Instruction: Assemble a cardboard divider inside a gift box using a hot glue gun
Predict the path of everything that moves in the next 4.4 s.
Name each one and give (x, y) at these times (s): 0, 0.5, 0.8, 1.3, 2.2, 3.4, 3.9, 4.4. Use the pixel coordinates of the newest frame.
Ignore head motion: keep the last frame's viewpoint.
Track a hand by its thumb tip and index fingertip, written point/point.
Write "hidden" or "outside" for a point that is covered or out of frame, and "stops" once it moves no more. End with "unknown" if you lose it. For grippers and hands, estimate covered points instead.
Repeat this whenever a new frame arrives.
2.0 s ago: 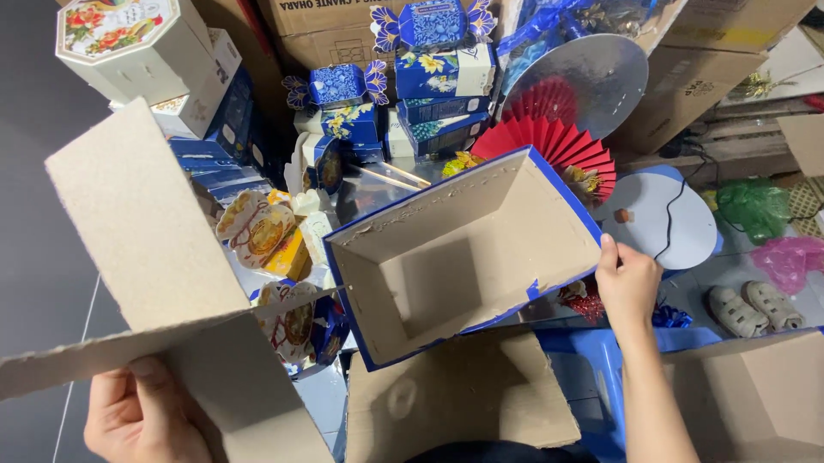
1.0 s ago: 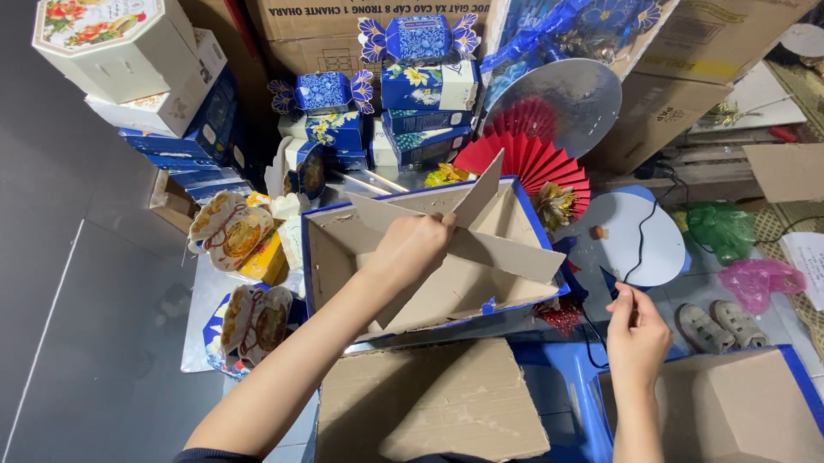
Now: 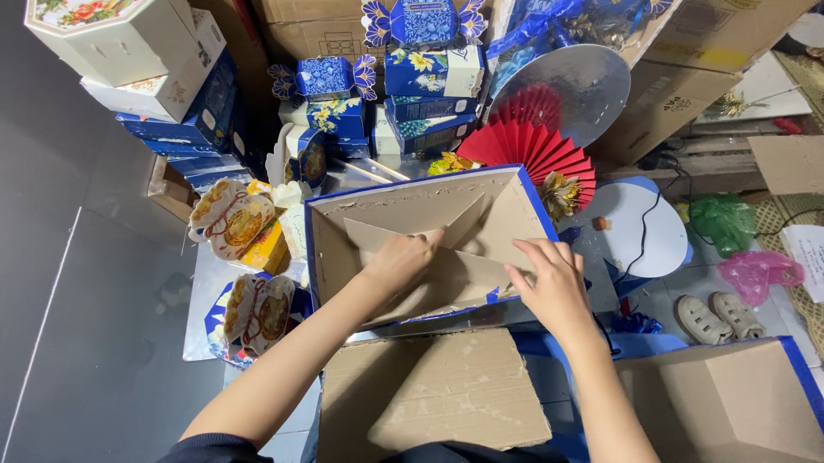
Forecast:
left hand: (420, 262)/(429, 242) (387, 279)/(385, 282) (389, 288)/(385, 291) (380, 291)/(385, 296) (380, 289)/(386, 293) (474, 362)/(463, 365) (512, 390)/(491, 409) (426, 278)/(431, 267)
right hand: (509, 268)/(514, 245) (498, 269)/(504, 278) (502, 267)/(509, 279) (504, 274)/(514, 285) (500, 272)/(504, 279) (464, 353)/(509, 336) (553, 233)/(522, 232) (451, 230)/(480, 238)

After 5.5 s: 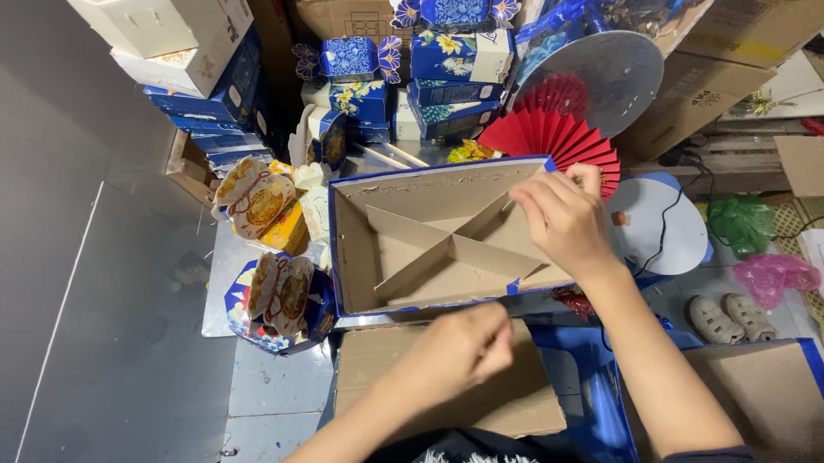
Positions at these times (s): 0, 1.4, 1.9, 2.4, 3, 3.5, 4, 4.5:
left hand: (505, 339)/(495, 349) (462, 267)/(447, 224) (461, 271)/(447, 226) (460, 268)/(447, 223) (460, 278)/(448, 226) unknown
right hand: (516, 186)/(516, 196) (467, 227)/(463, 225) (456, 223)/(461, 225) (605, 146)/(608, 156) (554, 189)/(551, 187) (484, 212)/(486, 213) (547, 167)/(549, 169) (541, 178)/(537, 175)

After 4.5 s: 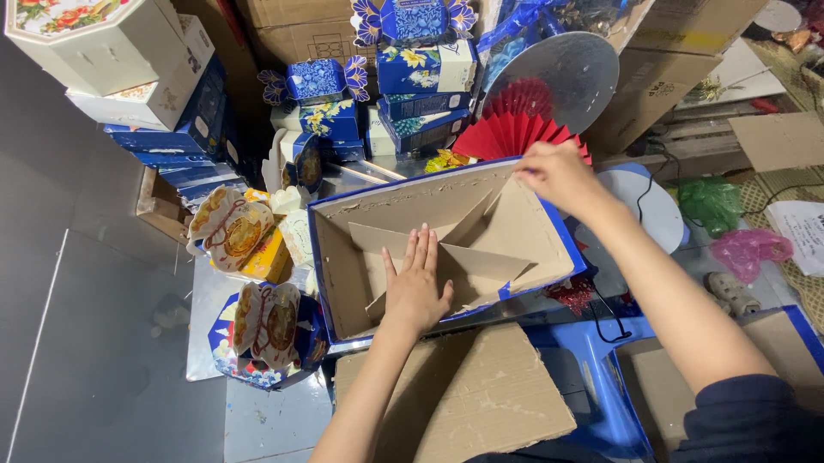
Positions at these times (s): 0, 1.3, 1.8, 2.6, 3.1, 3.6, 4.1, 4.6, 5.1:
right hand: (518, 177)/(514, 175) (556, 149)/(551, 146) (473, 212)/(475, 212) (540, 154)/(548, 154) (479, 207)/(479, 207) (480, 208)/(486, 212) (557, 128)/(561, 142) (484, 209)/(485, 207) (483, 208)/(482, 211)

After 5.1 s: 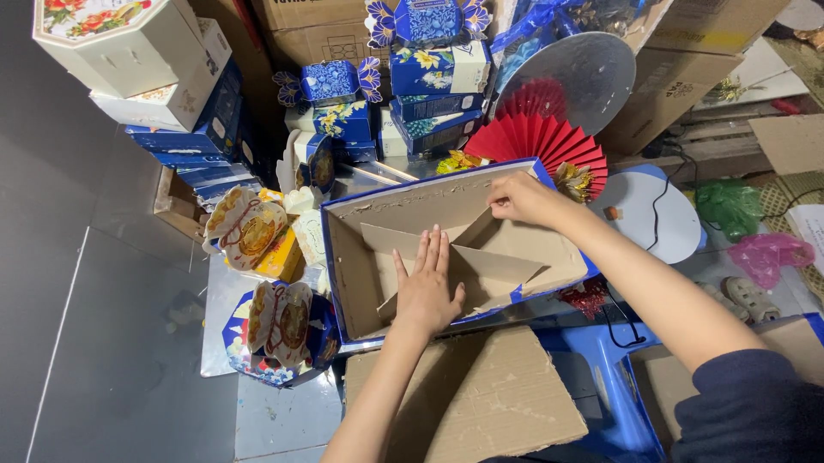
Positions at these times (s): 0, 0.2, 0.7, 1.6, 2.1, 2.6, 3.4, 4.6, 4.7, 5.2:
left hand: (460, 288)/(444, 235) (461, 288)/(443, 235) (460, 288)/(443, 235) (460, 288)/(442, 235) (461, 288)/(443, 235) (463, 284)/(442, 233) (404, 250)/(408, 242) (420, 249)/(413, 253) (412, 248)/(401, 258) (431, 260)/(436, 262)
right hand: (495, 209)/(494, 213) (488, 204)/(490, 211) (500, 187)/(495, 188) (495, 204)/(502, 204) (532, 159)/(530, 160) (649, 132)/(654, 153) (511, 213)/(504, 211) (454, 248)/(455, 250) stops

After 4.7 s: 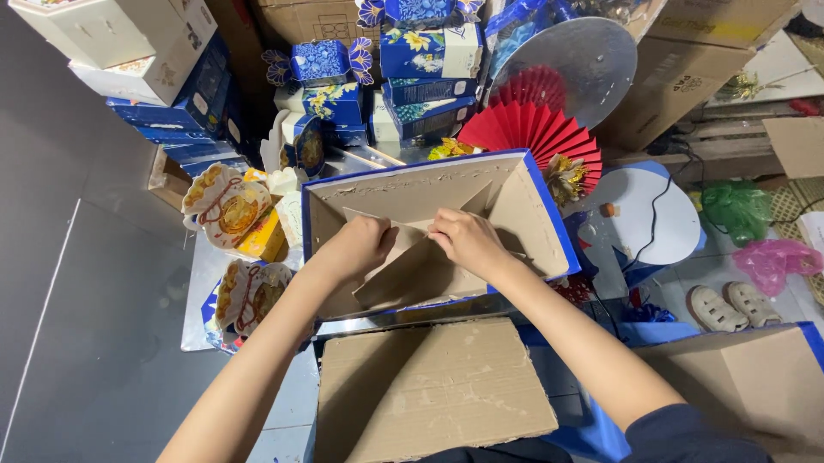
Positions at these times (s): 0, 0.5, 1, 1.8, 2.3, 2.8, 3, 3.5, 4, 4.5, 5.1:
left hand: (392, 234)/(382, 244) (413, 248)/(419, 250) (412, 252)/(418, 244) (412, 254)/(412, 246) (174, 168)/(144, 224) (366, 285)/(361, 273) (363, 286)/(360, 283) (368, 278)/(368, 277) (367, 291)/(354, 285) (365, 291)/(353, 289) (366, 284)/(356, 280)

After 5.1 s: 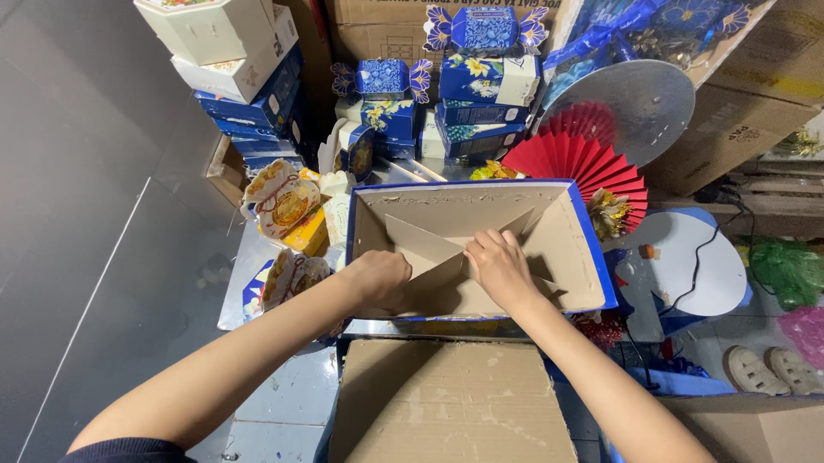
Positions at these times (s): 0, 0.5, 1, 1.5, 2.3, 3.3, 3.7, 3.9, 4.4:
left hand: (397, 289)/(388, 285) (398, 291)/(391, 294) (387, 287)/(381, 293) (326, 217)/(323, 219) (451, 264)/(449, 258) (443, 259)/(442, 261) stops

